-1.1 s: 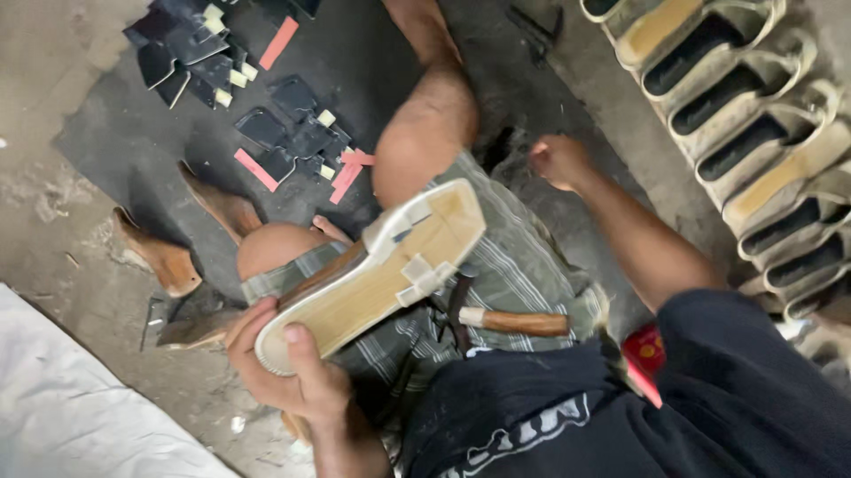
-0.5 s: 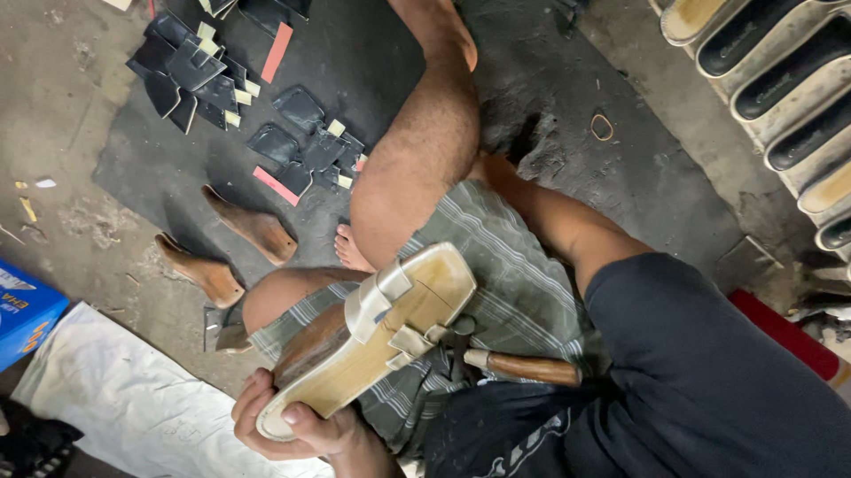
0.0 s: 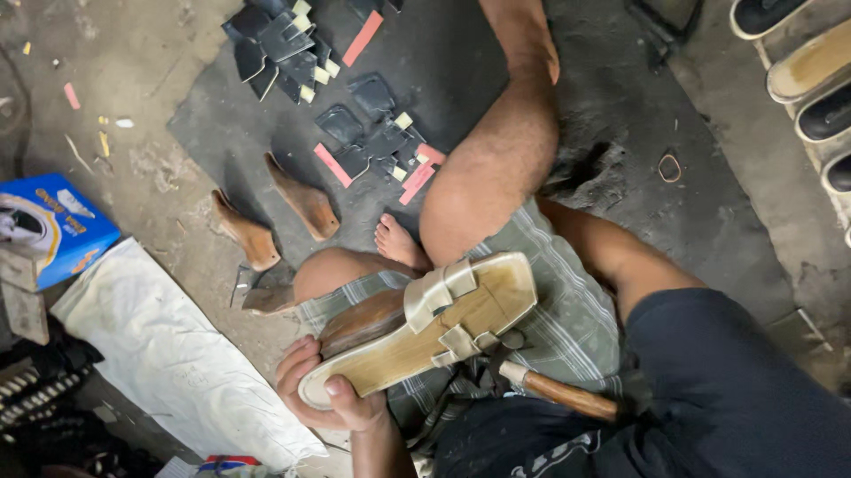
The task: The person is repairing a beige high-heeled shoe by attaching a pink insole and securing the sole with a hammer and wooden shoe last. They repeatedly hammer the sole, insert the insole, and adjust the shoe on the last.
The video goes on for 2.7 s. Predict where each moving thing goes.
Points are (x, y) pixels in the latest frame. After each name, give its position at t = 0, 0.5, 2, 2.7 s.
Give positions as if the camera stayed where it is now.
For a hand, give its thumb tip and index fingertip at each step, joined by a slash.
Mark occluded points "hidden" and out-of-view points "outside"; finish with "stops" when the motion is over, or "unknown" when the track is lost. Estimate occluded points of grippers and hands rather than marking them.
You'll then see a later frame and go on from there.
beige sandal on wooden last: (419, 332) (399, 333) (399, 351) (400, 366)
pink insole strip: hidden (582, 213) (412, 354) (409, 369)
wooden-handled hammer: (543, 385) (543, 385) (532, 378) (522, 349)
left hand: (334, 380)/(313, 359) (318, 384)/(294, 360) (359, 365)/(302, 364) (361, 371)/(304, 367)
right hand: (504, 183)/(512, 174) (548, 170)/(562, 169) (546, 417)/(549, 375) (525, 370)/(525, 362)

